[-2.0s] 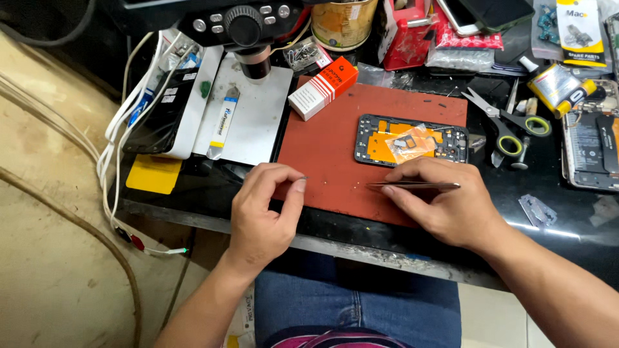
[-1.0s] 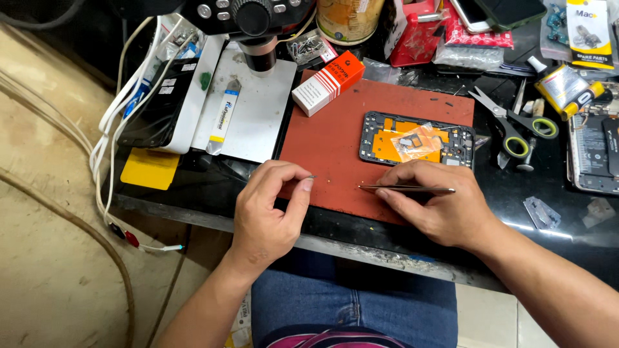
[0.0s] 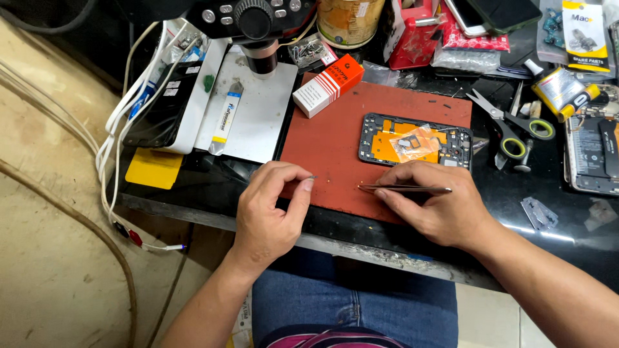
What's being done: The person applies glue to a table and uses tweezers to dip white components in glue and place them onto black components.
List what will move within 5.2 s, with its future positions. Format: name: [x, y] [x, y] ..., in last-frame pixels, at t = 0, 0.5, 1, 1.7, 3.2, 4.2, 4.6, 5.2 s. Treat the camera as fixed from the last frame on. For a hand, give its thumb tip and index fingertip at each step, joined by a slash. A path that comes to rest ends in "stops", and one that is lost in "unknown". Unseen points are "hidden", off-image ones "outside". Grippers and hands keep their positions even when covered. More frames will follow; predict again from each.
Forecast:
metal tweezers: [406, 189] [406, 188] [407, 193] [432, 216] [420, 210] [429, 232] [425, 245] [434, 220]
tiny black component: [313, 177] [313, 178] [313, 177] [338, 188] hidden hidden hidden hidden
left hand: [308, 181]/[310, 177] [309, 180]/[310, 178] [308, 181]/[309, 178] [333, 192]/[337, 189] [341, 205]/[345, 203] [347, 224]/[355, 220] stops
right hand: [382, 193]/[381, 184] [382, 192]/[381, 184] [383, 197]/[384, 190] [396, 215]/[404, 205] [390, 213]/[396, 204] [395, 234]/[394, 223] [401, 239]/[390, 231] [404, 224]/[407, 213]

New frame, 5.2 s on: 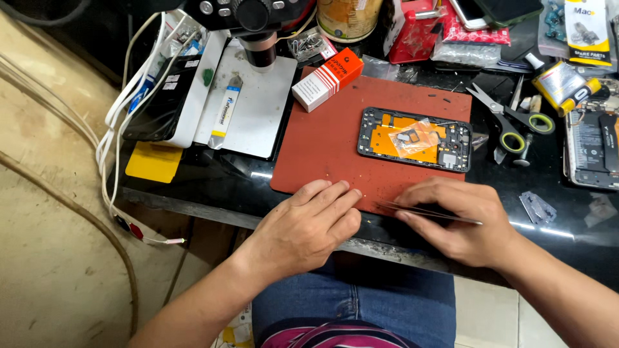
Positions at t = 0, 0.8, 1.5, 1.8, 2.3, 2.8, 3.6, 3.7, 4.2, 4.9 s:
metal tweezers: [429, 214] [415, 201] [415, 200] [416, 201] [418, 202] [417, 200] [418, 202] [420, 210] [417, 254] [400, 249]
left hand: [343, 219]/[350, 217] [319, 192]/[324, 188] stops
right hand: [399, 218]/[403, 207] [388, 206]/[390, 198] [387, 203]/[387, 198] [389, 206]/[390, 199] [389, 208]/[393, 201] [389, 206]/[393, 199] [392, 205]/[394, 201] [392, 212]/[393, 210] [387, 259]/[387, 250] [372, 255]/[371, 246]

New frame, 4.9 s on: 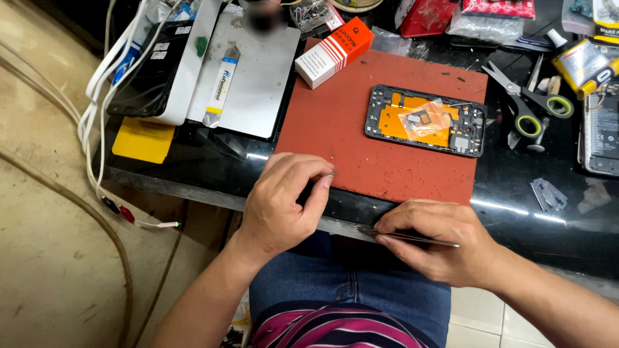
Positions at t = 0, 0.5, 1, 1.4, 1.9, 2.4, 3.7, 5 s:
metal tweezers: [411, 237] [414, 238] [435, 211] [437, 210] [441, 188] [417, 191] stops
tiny black component: [332, 174] [332, 174] [331, 174] [331, 174] [350, 169] stops
left hand: [327, 175]/[330, 173] [326, 176]/[330, 174] [325, 175]/[330, 175] [325, 176]/[328, 175] [344, 172]/[347, 169] stops
right hand: [381, 242]/[380, 233] [381, 241]/[383, 233] [400, 210]/[404, 205] [402, 210]/[406, 203] [402, 188]/[407, 178] [382, 190]/[389, 182] [380, 192]/[386, 182] [378, 194]/[386, 181]

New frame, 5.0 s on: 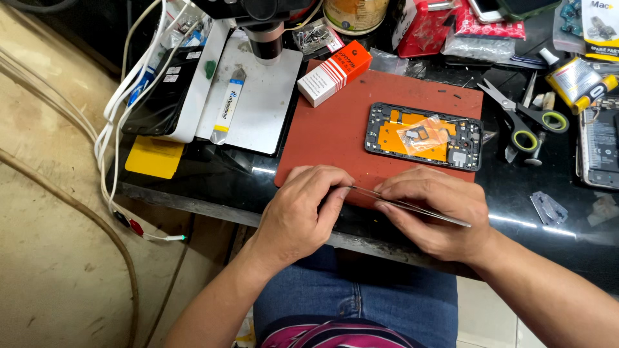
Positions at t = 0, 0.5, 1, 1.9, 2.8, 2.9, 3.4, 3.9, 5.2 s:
metal tweezers: [412, 206] [411, 211] [408, 213] [412, 213] [402, 238] [405, 238] [513, 180] [501, 162] [487, 171]
tiny black component: [349, 187] [350, 186] [349, 185] [350, 184] [340, 178] [341, 178] [367, 173] [408, 159] [401, 161]
left hand: [344, 190]/[349, 185] [344, 190]/[347, 185] [344, 189]/[347, 185] [344, 189]/[347, 185] [334, 182]/[337, 178] [335, 183]/[337, 178] [357, 178]/[365, 169] [400, 162]/[400, 157] [394, 163]/[394, 158]
right hand: [377, 208]/[384, 195] [375, 211]/[382, 203] [375, 211]/[379, 203] [376, 211]/[382, 201] [380, 233]/[369, 217] [384, 233]/[373, 219] [464, 173]/[471, 166] [455, 165]/[462, 154] [432, 168]/[442, 163]

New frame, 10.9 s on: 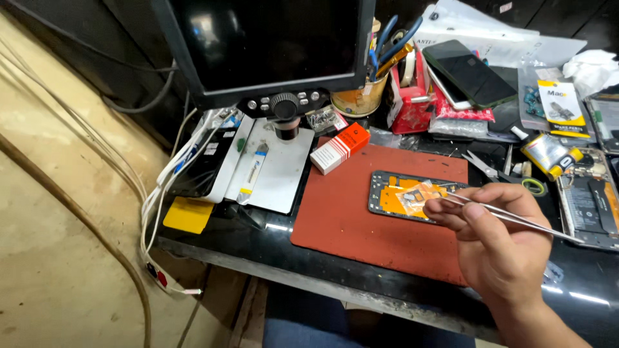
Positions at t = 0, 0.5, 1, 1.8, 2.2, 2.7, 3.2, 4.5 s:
metal tweezers: [509, 217] [515, 224] [517, 226] [494, 225] [490, 235] [462, 258] [449, 260] [456, 247]
right hand: [470, 210]/[479, 200] [471, 215]/[479, 206] [471, 215]/[480, 208] [451, 219]/[459, 210] [445, 225]/[451, 219] [413, 244]/[409, 237] [400, 243]/[397, 241] [411, 234]/[407, 226]

